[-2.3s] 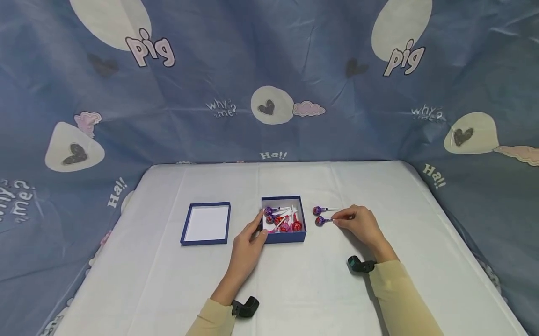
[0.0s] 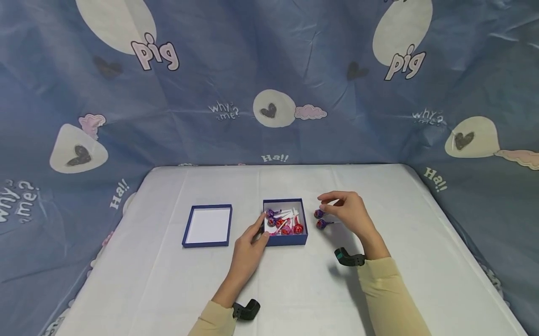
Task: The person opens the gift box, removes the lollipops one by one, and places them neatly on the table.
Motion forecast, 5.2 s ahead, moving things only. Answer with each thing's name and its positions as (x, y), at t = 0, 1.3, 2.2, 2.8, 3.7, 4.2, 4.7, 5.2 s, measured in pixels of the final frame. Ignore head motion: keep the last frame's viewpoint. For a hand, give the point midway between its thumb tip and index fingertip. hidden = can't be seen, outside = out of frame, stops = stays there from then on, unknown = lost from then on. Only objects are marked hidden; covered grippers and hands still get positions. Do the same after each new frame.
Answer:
pink lollipop: (275, 232) (275, 232) (275, 232) (275, 232) (275, 233) (275, 234) (275, 231) (288, 218)
right hand: (314, 204) (284, 216) (280, 221) (279, 220) (274, 227) (272, 228) (276, 220) (293, 210)

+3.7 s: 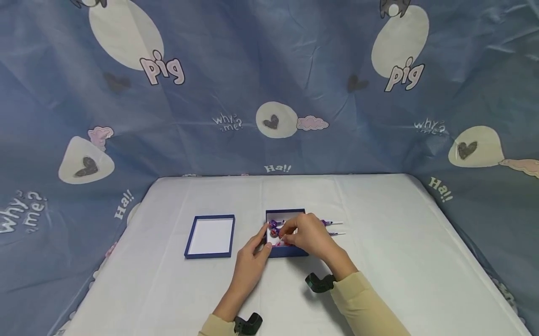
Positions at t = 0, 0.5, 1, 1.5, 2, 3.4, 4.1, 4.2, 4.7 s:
pink lollipop: (278, 243) (278, 243) (278, 240) (290, 227) (311, 224) (330, 245) stops
right hand: (276, 237) (274, 237) (278, 230) (296, 219) (318, 218) (340, 244) stops

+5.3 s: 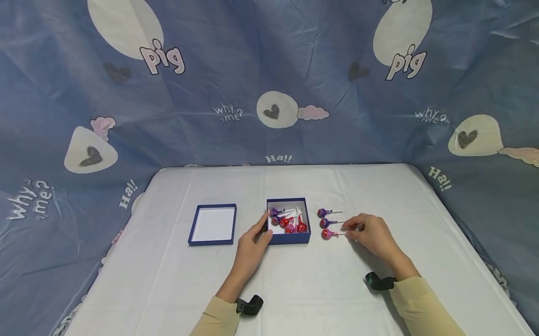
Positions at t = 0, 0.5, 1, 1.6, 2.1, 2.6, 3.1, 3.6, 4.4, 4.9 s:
right hand: (341, 231) (339, 220) (322, 214) (300, 212) (290, 216) (278, 220) (276, 222) (276, 222) (276, 221) (274, 216)

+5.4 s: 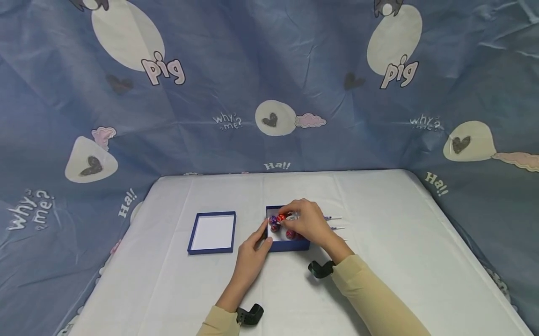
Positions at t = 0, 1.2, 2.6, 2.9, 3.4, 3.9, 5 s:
red lollipop: (282, 217) (300, 219) (327, 235) (329, 239) (332, 247) (330, 254) (329, 253)
right hand: (275, 217) (290, 221) (317, 236) (321, 239) (322, 249) (321, 255) (327, 255)

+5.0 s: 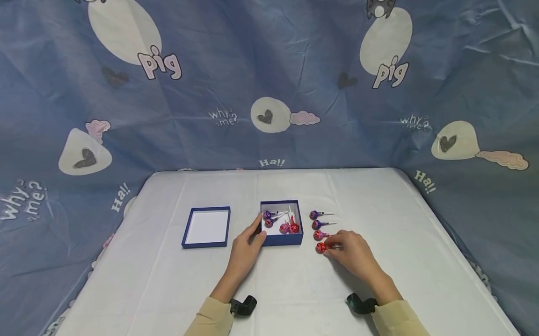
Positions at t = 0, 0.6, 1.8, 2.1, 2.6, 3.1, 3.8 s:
right hand: (320, 250) (325, 246) (315, 226) (311, 222) (299, 214) (288, 211) (281, 215)

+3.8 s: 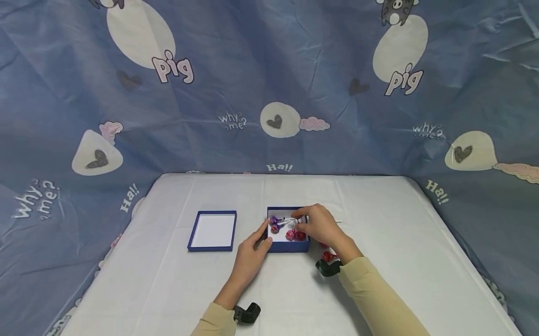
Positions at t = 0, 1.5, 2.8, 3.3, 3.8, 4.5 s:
pink lollipop: hidden hidden (298, 234) (303, 227) (313, 228) (323, 244)
right hand: (288, 221) (294, 228) (299, 226) (306, 220) (317, 221) (330, 236)

